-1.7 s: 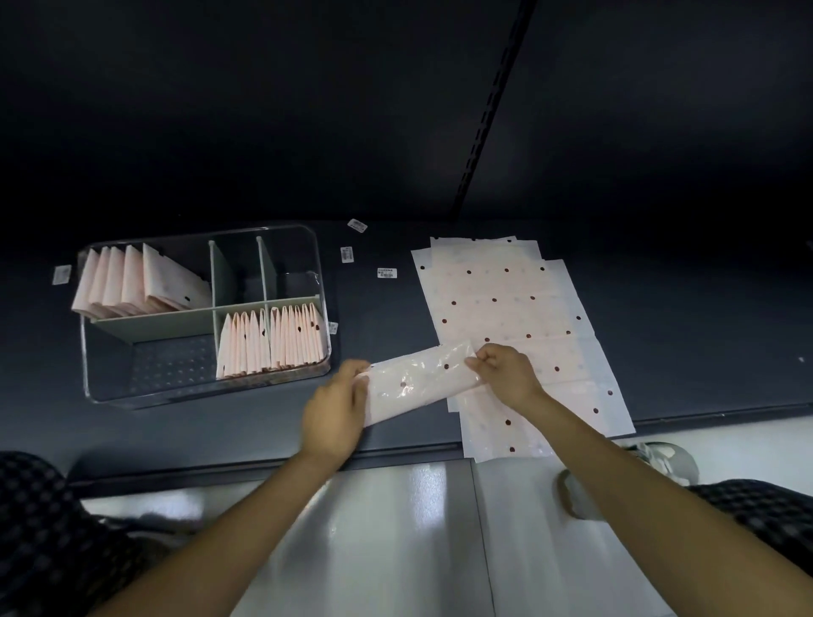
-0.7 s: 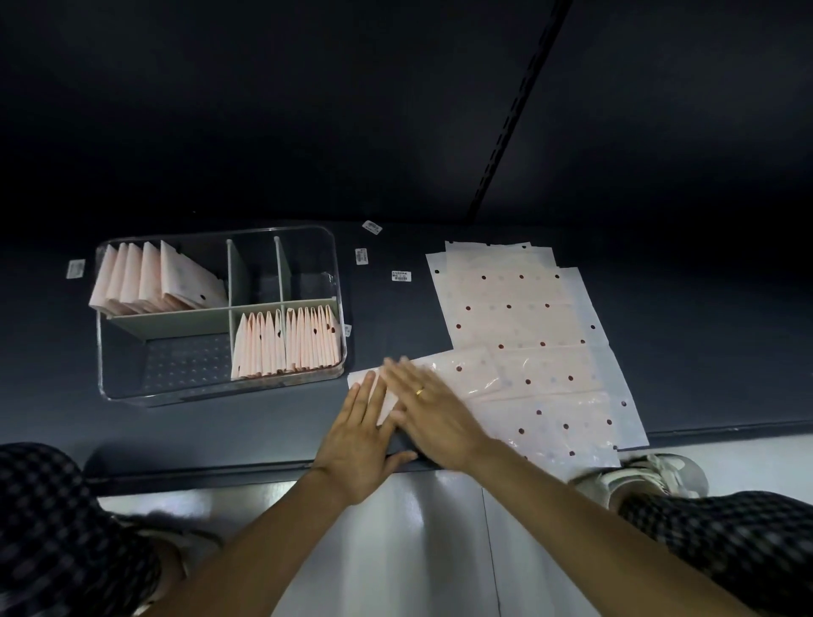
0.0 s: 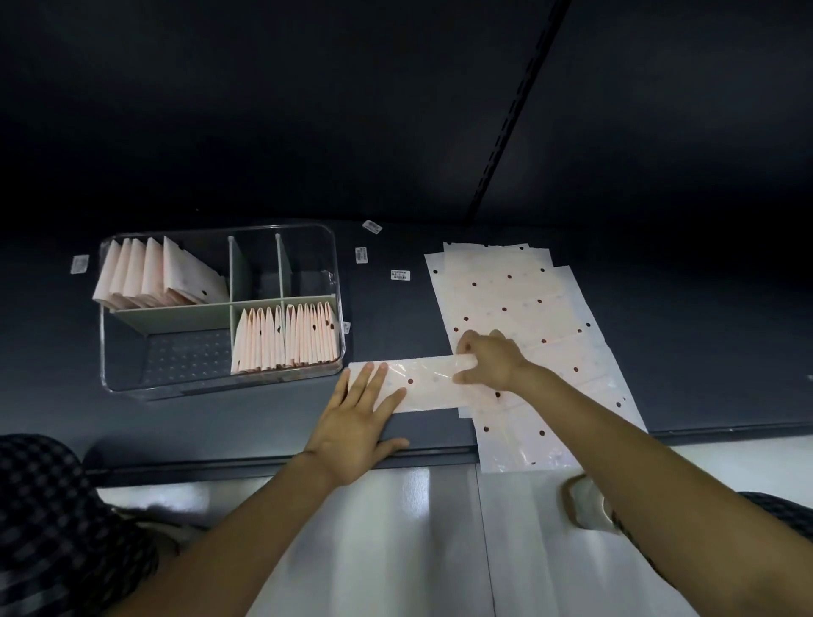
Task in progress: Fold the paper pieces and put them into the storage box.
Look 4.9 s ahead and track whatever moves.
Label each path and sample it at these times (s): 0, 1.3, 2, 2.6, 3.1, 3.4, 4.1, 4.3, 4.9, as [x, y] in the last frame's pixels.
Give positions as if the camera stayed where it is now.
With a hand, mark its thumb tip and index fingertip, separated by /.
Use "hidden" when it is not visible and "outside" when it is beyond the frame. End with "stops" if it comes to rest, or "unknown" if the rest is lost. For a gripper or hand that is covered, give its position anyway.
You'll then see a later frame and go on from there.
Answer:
pink dotted paper bag: [419, 384] [411, 394] [408, 396] [398, 397] [312, 325] [229, 238] [187, 265] [179, 262] [192, 273]
left hand: [408, 437]/[404, 381] [390, 412]/[382, 422] [410, 443]/[399, 382] [380, 388]/[400, 381] [285, 335]/[293, 334] [175, 276]/[182, 270] [143, 283]/[151, 280] [164, 296]/[170, 286] [396, 408]/[407, 389]
right hand: [452, 374]/[458, 351] [427, 401]/[451, 419] [425, 397]/[444, 421] [404, 410]/[399, 370] [306, 325]/[307, 313] [221, 236]/[224, 221] [171, 250]/[192, 289] [198, 278]/[188, 297] [519, 419]/[523, 378]

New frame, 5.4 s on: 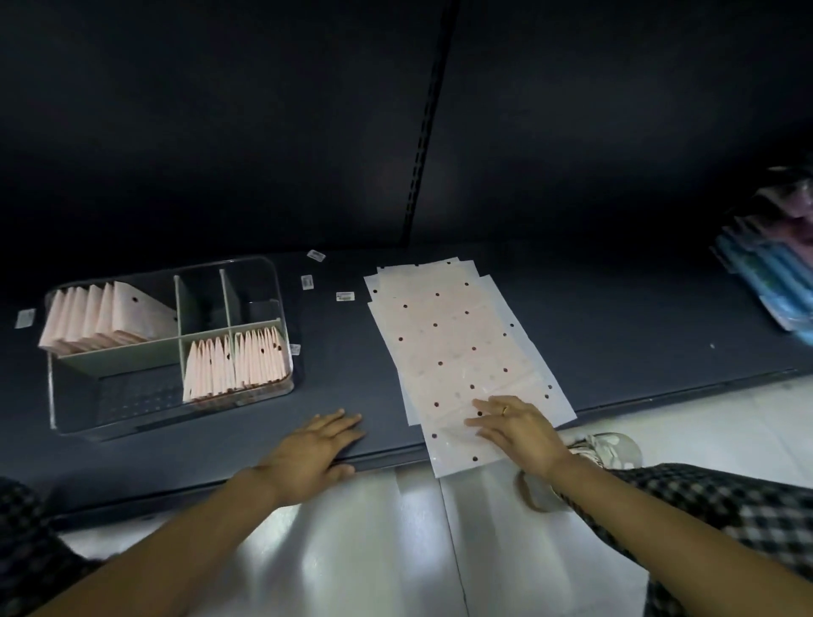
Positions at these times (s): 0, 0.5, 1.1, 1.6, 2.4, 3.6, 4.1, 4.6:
pink dotted paper bag: [462, 375] [416, 400] [400, 387] [397, 386] [398, 386] [397, 376] stops
left hand: [358, 461]/[370, 415] [378, 412]/[363, 434] [347, 376]/[335, 345] [376, 464]/[365, 422] [367, 468]/[367, 407] [343, 372]/[329, 354] [401, 417]/[380, 365] [402, 420]/[380, 366]
right hand: [475, 425]/[463, 415] [425, 395]/[420, 432] [445, 356]/[451, 364] [446, 348]/[451, 355] [449, 449]/[453, 417] [450, 368]/[468, 383] [448, 364]/[461, 379] [400, 395]/[408, 351]

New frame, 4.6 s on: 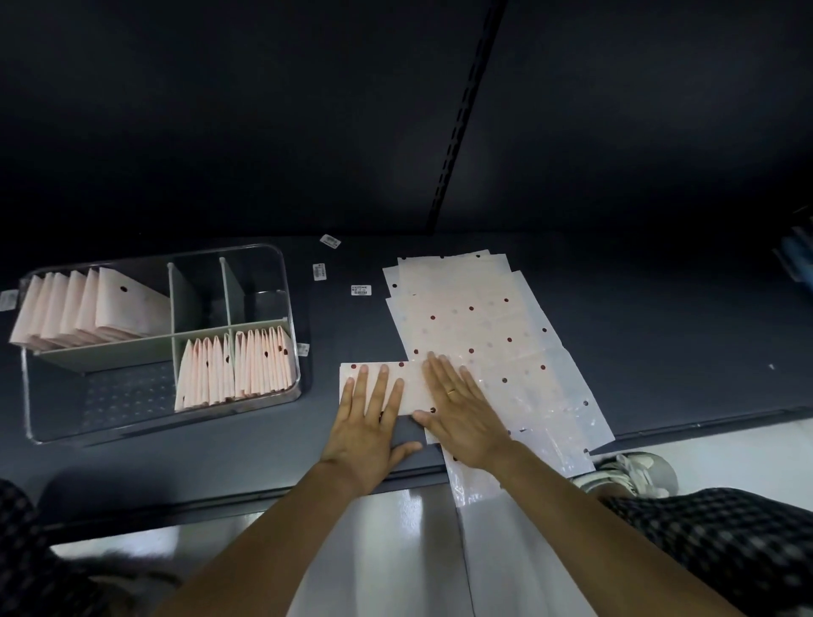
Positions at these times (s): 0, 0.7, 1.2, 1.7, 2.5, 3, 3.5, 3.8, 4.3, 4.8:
pink dotted paper bag: [414, 388] [414, 392] [393, 427] [381, 408] [374, 396] [374, 395] [368, 430] [312, 403] [187, 272] [133, 291]
left hand: [420, 438]/[398, 376] [395, 422]/[399, 370] [364, 498]/[385, 446] [363, 423]/[364, 425] [383, 443]/[373, 392] [366, 422]/[374, 387] [362, 389]/[353, 408] [293, 335]/[314, 358] [144, 287]/[150, 279] [93, 312]/[114, 302]
right hand: [419, 410]/[430, 359] [441, 383]/[450, 377] [408, 447]/[422, 426] [398, 447]/[403, 429] [393, 405]/[417, 429] [399, 399]/[422, 422] [378, 398]/[397, 400] [330, 347]/[341, 388] [196, 267]/[194, 264] [148, 290]/[158, 286]

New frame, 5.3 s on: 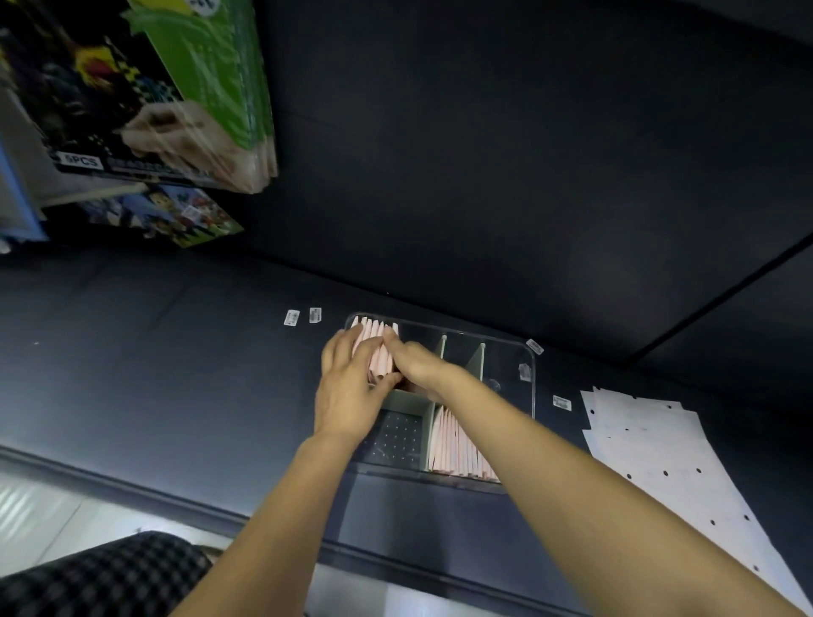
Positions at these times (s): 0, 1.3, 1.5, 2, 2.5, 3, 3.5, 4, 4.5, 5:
pink dotted paper bag: [390, 350] [417, 357] stops
pink dotted paper bag: hidden [705, 575] [715, 589] [657, 599] [635, 563] [605, 577] [604, 575] [601, 573] [604, 575] [618, 570]
left hand: [394, 370]/[379, 335] [552, 609]/[555, 548] outside/[580, 551] [620, 602]/[617, 612] [560, 534]/[565, 553] [545, 530]/[523, 518] [571, 611]/[571, 551] outside/[591, 607] outside/[575, 597] [586, 569]/[568, 570]
right hand: [384, 328]/[378, 363] outside outside/[697, 608] [677, 600]/outside outside/[683, 597] [674, 590]/[665, 595] outside/[668, 609] [668, 561]/[666, 565] outside/[639, 580] [671, 601]/outside

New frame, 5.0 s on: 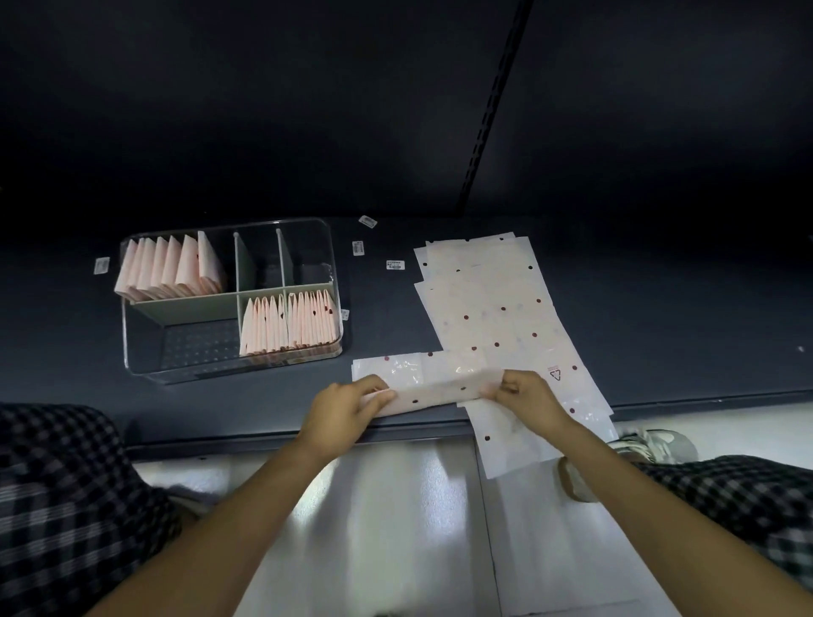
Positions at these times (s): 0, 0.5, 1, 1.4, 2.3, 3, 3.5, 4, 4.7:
pink dotted paper bag: [427, 382] [421, 376] [425, 376] [417, 377] [422, 381] [400, 404] [398, 415] [399, 426] [394, 387]
left hand: [389, 389]/[383, 395] [410, 401]/[403, 365] [405, 390]/[388, 347] [406, 390]/[389, 346] [364, 404]/[400, 366] [361, 463]/[388, 427] [369, 450]/[388, 424] [357, 464]/[377, 420] [376, 407]/[368, 416]
right hand: [478, 391]/[489, 401] [476, 370]/[504, 379] [486, 358]/[492, 361] [413, 406]/[423, 365] [465, 388]/[473, 365] [425, 428]/[428, 427] [419, 428]/[403, 414] [421, 444]/[404, 434] [409, 394]/[427, 409]

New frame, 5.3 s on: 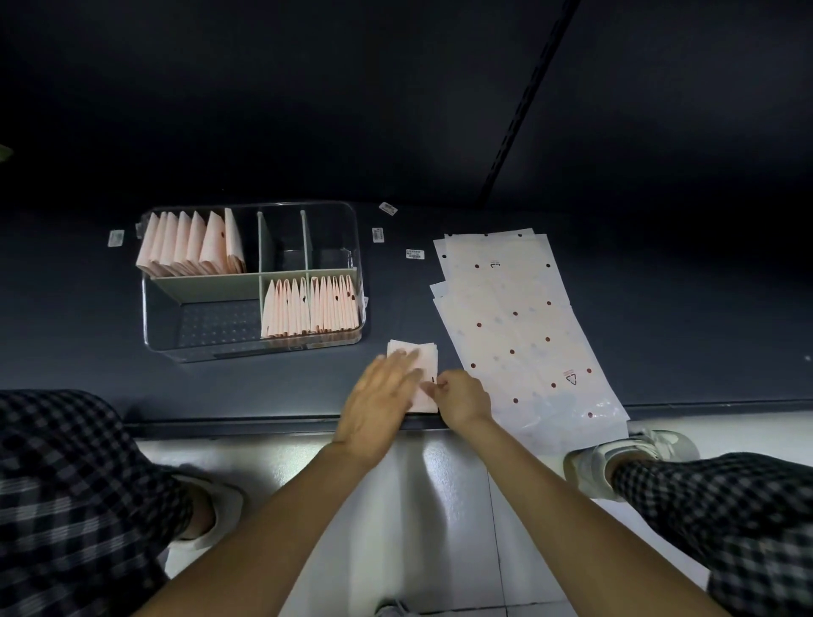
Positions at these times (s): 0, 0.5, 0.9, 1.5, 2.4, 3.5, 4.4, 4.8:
pink dotted paper bag: [413, 375] [412, 381] [410, 380] [416, 400] [293, 228] [246, 237] stops
pink dotted paper bag: [528, 361] [528, 361] [528, 361] [528, 361] [528, 361] [528, 361] [498, 366] [472, 357]
left hand: [408, 403]/[414, 371] [403, 395]/[395, 345] [398, 397]/[394, 346] [400, 417]/[417, 396] [245, 235]/[247, 226] [233, 261]/[236, 252] [416, 419]/[423, 368] [421, 433]/[450, 388]
right hand: [424, 380]/[445, 398] [425, 388]/[436, 371] [400, 411]/[417, 359] [414, 419]/[403, 383] [298, 211]/[304, 218] [308, 239]/[302, 244] [518, 403]/[514, 406] [465, 372]/[464, 381]

